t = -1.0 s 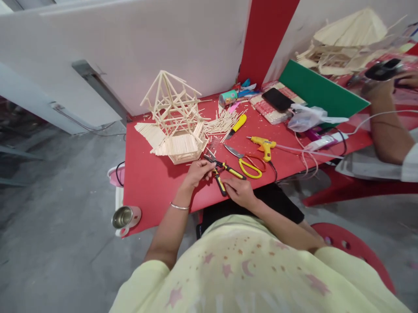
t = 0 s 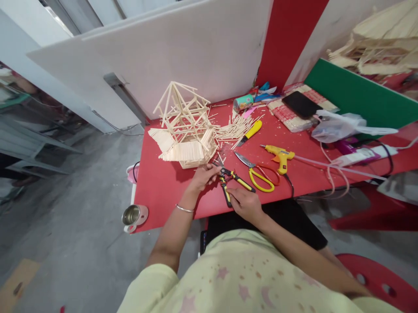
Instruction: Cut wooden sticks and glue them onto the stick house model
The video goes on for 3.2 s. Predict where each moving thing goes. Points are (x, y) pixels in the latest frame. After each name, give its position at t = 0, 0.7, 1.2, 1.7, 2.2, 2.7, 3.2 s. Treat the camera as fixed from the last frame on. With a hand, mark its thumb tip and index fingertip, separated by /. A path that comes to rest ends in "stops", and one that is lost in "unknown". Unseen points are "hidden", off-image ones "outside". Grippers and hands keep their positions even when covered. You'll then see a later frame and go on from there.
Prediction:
black and yellow wire-stripper pliers: (228, 178) (221, 183) stops
right hand: (231, 195)/(226, 190) (220, 177)/(217, 163) (216, 167)/(220, 145) (213, 172)/(215, 151) stops

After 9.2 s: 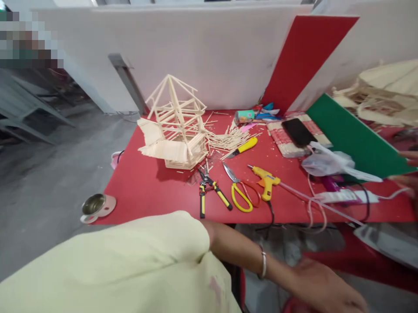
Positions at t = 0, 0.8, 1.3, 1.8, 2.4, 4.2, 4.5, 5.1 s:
translucent white plastic bag: (328, 163) (330, 160) (315, 162) (309, 155) (301, 166) (301, 161) stops
small blue carton: hidden hidden hidden hidden hidden (352, 165) (390, 151) (346, 150)

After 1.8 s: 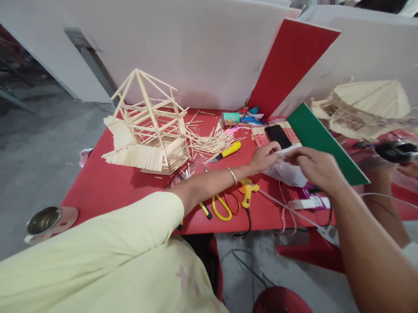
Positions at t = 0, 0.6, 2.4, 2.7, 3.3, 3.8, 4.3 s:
translucent white plastic bag: (287, 169) (280, 177) (277, 192) stops
small blue carton: hidden hidden (324, 183) (357, 175) (320, 169) (322, 166) (293, 132)
left hand: (278, 156)/(278, 156) (275, 174)/(272, 176) (307, 195)/(307, 177) (319, 161)/(346, 156) (364, 143)/(349, 145) (306, 153)/(325, 157) (296, 149)/(298, 134)
right hand: (301, 160)/(289, 160) (286, 182)/(284, 182) unknown

